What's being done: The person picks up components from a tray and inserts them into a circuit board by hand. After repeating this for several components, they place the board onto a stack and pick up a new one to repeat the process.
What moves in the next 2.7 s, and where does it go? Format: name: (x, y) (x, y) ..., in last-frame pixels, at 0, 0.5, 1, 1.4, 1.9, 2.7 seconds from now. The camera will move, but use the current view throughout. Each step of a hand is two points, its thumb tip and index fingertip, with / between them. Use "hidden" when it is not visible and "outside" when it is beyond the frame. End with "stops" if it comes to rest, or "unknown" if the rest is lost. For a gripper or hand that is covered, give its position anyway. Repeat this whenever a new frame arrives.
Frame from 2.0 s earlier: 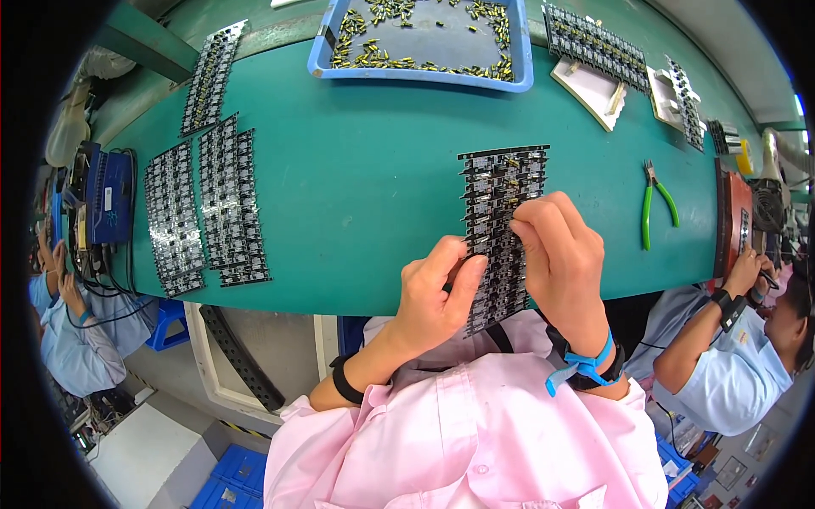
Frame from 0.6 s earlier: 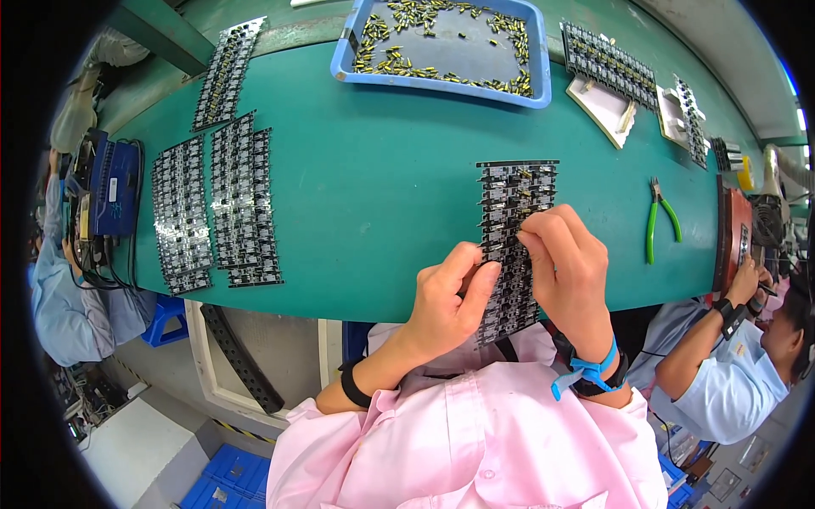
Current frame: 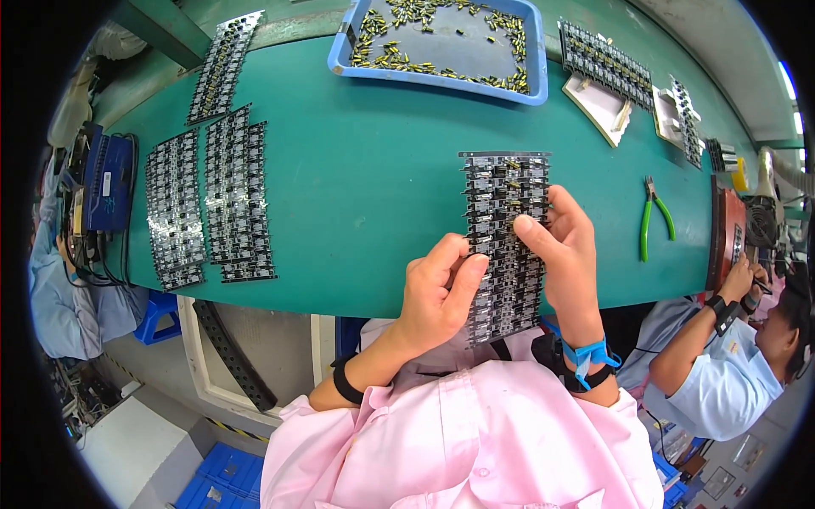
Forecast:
black circuit board panel: (507, 244) (465, 228) (425, 237) (459, 232) (465, 232) (435, 228)
left hand: (482, 259)/(471, 271) (434, 239)/(431, 250) (388, 245)/(384, 264) (425, 232)/(422, 247) (433, 235)/(431, 247) (400, 233)/(398, 246)
right hand: (519, 220)/(521, 197) (515, 161)/(510, 159) (420, 61)/(411, 56) (470, 23)/(467, 33) (533, 143)/(527, 150) (539, 215)/(546, 206)

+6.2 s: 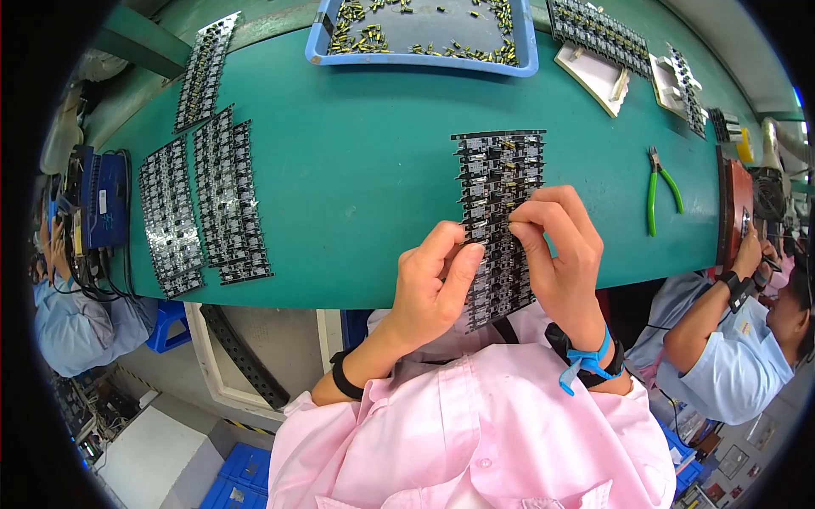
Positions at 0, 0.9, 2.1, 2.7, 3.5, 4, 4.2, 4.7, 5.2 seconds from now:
black circuit board panel: (500, 229) (494, 228) (438, 210) (449, 220) (484, 216) (498, 220) stops
left hand: (475, 248)/(465, 258) (468, 246)/(459, 256) (405, 235)/(407, 219) (414, 243)/(417, 227) (461, 243)/(461, 225) (475, 253)/(474, 237) stops
right hand: (522, 223)/(524, 218) (522, 211)/(548, 171) (445, 39)/(452, 28) (443, 36)/(447, 29) (542, 230)/(530, 232) (525, 237)/(525, 229) (523, 234)/(524, 226) (524, 232)/(526, 226) (525, 232)/(528, 236)

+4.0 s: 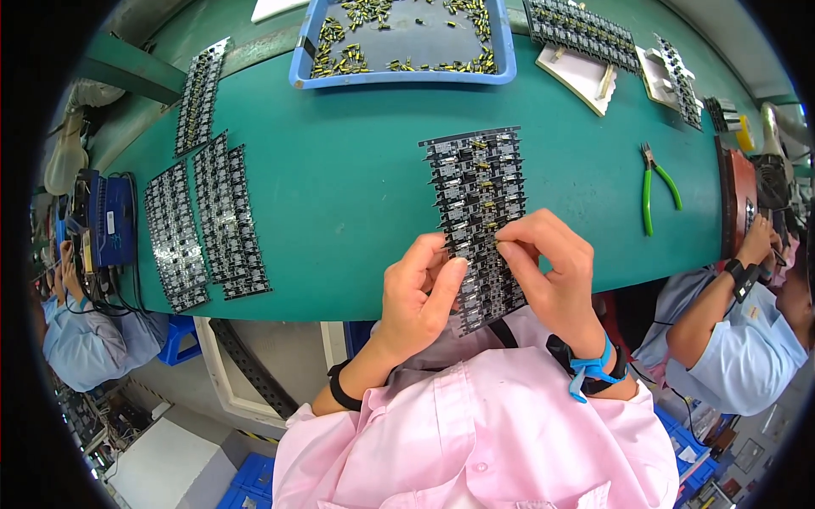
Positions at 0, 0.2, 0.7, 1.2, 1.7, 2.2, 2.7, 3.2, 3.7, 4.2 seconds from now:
black circuit board panel: (483, 229) (482, 229) (483, 230) (484, 230) (485, 231) (483, 230) (482, 230) (475, 230) (462, 224) (411, 229)

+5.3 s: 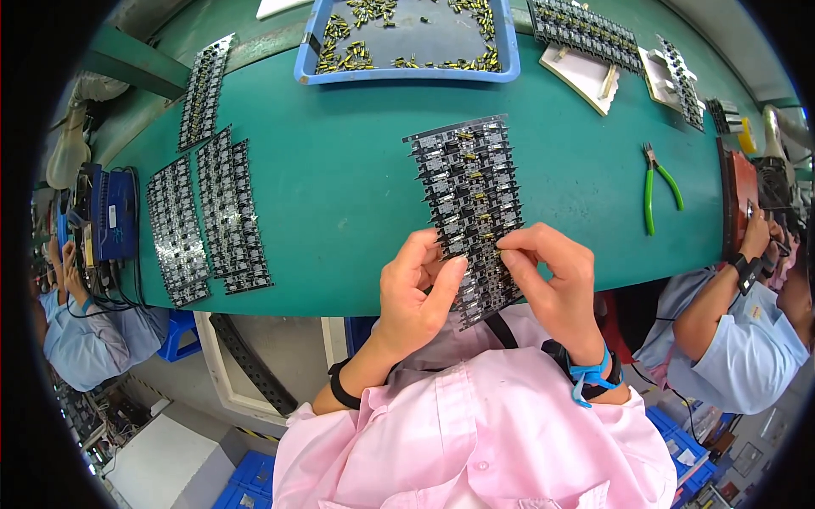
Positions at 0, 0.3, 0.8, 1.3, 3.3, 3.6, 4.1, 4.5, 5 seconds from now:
black circuit board panel: (472, 220) (473, 219) (473, 219) (468, 220) (426, 209) (407, 219) (433, 216) (441, 211) (450, 205)
left hand: (461, 263)/(454, 236) (461, 262)/(451, 240) (463, 263)/(453, 240) (457, 262)/(451, 232) (410, 243)/(405, 214) (392, 253)/(388, 225) (415, 245)/(410, 217) unknown
right hand: (512, 252)/(513, 247) (507, 253)/(508, 246) (503, 251)/(504, 244) (500, 255)/(498, 247) (510, 50)/(503, 43) (453, 50)/(448, 38) (451, 19)/(451, 23) (464, 16)/(461, 17) (514, 240)/(511, 236)

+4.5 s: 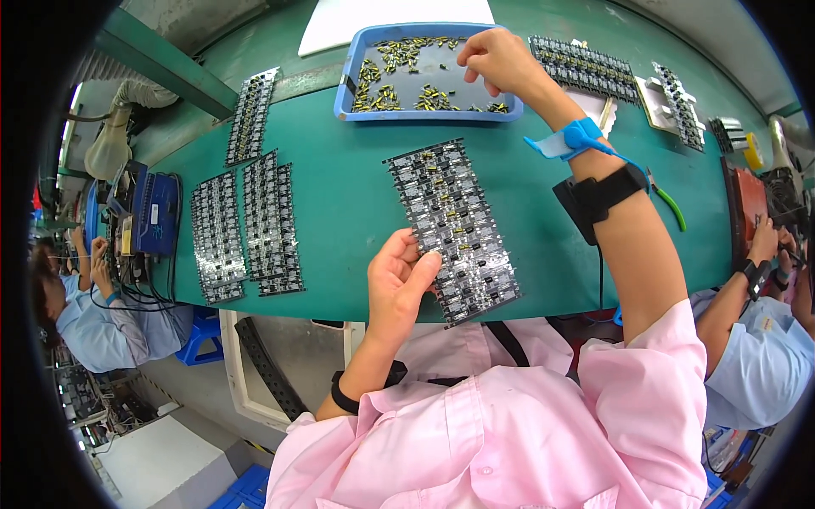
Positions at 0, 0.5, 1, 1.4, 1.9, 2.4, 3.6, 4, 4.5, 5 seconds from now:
black circuit board panel: (452, 232) (460, 227) (466, 224) (467, 224) (468, 225) (471, 227) (467, 226) stops
small black and yellow capacitor: hidden (501, 250) (491, 263) (492, 263) (491, 262) (492, 262) (490, 262) (489, 267) hidden hidden
right hand: (472, 64)/(470, 65) (512, 255)/(510, 251) (504, 268)/(502, 261) (505, 265)/(502, 260) (504, 264)/(502, 259) (502, 262)/(508, 264) (499, 263)/(502, 264) (501, 266)/(501, 266) (497, 262)/(502, 249) (487, 256)/(497, 234)

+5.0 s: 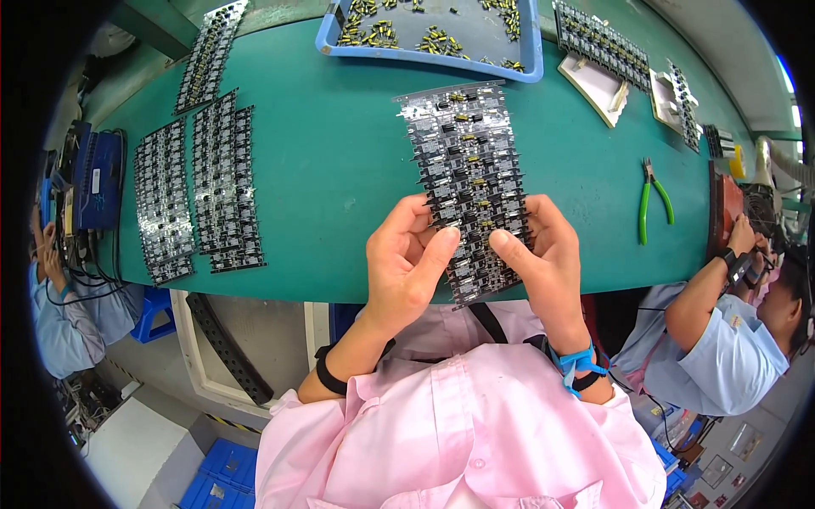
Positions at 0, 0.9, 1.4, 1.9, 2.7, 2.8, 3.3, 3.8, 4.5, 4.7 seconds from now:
black circuit board panel: (470, 192) (429, 187) (420, 186) (423, 190) (456, 189) (465, 188) (475, 189) stops
small black and yellow capacitor: hidden hidden hidden hidden hidden (529, 239) (501, 239) (503, 242) (498, 242) (496, 242)
left hand: (455, 234)/(451, 202) (406, 225)/(399, 181) (403, 225)/(393, 182) (404, 230)/(392, 184) (445, 230)/(437, 188) (453, 232)/(445, 190) (466, 243)/(458, 201) stops
right hand: (494, 233)/(503, 208) (445, 42)/(444, 32) (469, 44)/(471, 36) (410, 39)/(401, 33) (550, 186)/(533, 184) (537, 242)/(530, 238) (516, 245)/(514, 238) (514, 245)/(517, 241) stops

